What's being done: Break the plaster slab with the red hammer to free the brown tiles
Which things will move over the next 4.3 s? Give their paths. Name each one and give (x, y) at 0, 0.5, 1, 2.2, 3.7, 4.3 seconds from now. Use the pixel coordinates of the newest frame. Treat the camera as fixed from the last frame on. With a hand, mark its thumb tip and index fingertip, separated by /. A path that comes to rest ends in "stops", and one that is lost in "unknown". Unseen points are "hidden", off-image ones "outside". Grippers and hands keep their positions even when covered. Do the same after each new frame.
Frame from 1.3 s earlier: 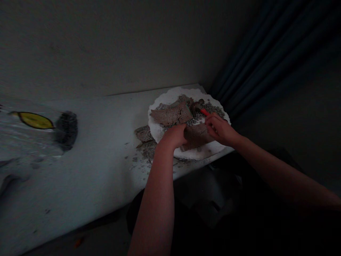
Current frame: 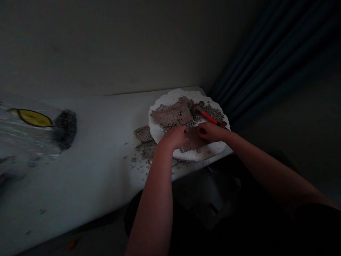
right hand: (200, 136)/(199, 135) (200, 136)/(200, 136) (199, 135)/(198, 135) (202, 128)/(200, 130) (202, 136)/(200, 136) (201, 134)/(201, 135)

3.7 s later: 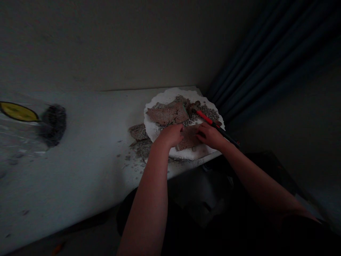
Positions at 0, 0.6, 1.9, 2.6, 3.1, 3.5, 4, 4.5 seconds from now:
right hand: (197, 135)/(196, 135) (197, 133)/(197, 134) (202, 127)/(203, 128) (200, 132)/(201, 132) (198, 134)/(198, 134) (198, 135)/(199, 134) (198, 134)/(198, 135) (200, 129)/(200, 130)

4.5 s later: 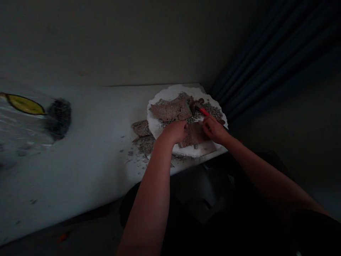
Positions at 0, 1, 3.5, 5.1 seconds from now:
long rectangular brown tile: (194, 134) (197, 134) (204, 132) (204, 132)
left hand: (184, 134)/(187, 129) (194, 142)/(189, 129) (139, 137)/(131, 128) (165, 156)/(165, 155)
right hand: (203, 127)/(203, 128) (202, 129)/(202, 130) (225, 134)/(221, 123) unknown

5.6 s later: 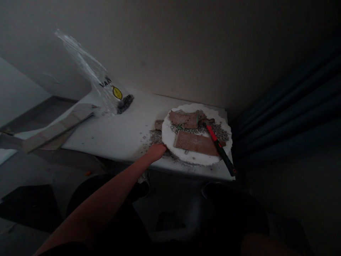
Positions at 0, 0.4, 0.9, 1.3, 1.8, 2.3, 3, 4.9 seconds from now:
left hand: (163, 150)/(165, 151) (161, 151)/(165, 150) (157, 141)/(157, 138) (180, 139)/(179, 135) (191, 136)/(189, 139) stops

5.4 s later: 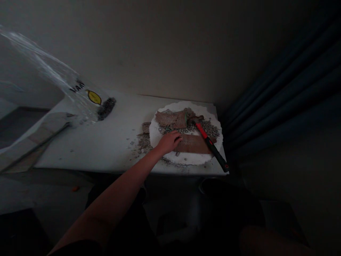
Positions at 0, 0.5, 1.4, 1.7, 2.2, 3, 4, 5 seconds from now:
red and black hammer: (206, 137) (206, 137) (206, 137) (206, 136) (206, 133) (195, 153) (193, 154) (188, 156)
left hand: (181, 139)/(181, 141) (181, 139)/(180, 142) (181, 139)/(180, 142) (181, 139)/(180, 142) (181, 140)/(180, 142) (182, 140)/(181, 141) (181, 141)/(180, 143) (184, 151)/(182, 140)

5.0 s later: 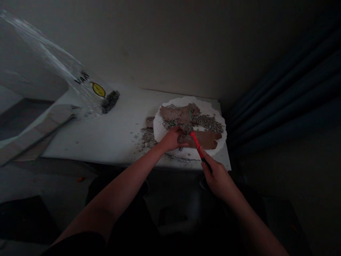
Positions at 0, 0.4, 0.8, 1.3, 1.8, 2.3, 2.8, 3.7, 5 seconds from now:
red and black hammer: (198, 146) (197, 147) (196, 147) (202, 143) (207, 145) (206, 143) (207, 143) (207, 144) (203, 145)
left hand: (187, 146)/(185, 135) (188, 147)/(185, 135) (187, 147)/(185, 134) (181, 136)/(180, 126) (154, 155)/(152, 154) (151, 136)/(152, 134) (184, 133)/(184, 133) (187, 134)/(187, 135) (187, 135)/(186, 136)
right hand: (204, 164)/(200, 146) (204, 166)/(199, 148) (202, 165)/(199, 149) (205, 160)/(204, 145) (208, 157)/(207, 142) (208, 157)/(207, 143) (207, 156)/(206, 147) (207, 156)/(206, 147) (206, 162)/(205, 145)

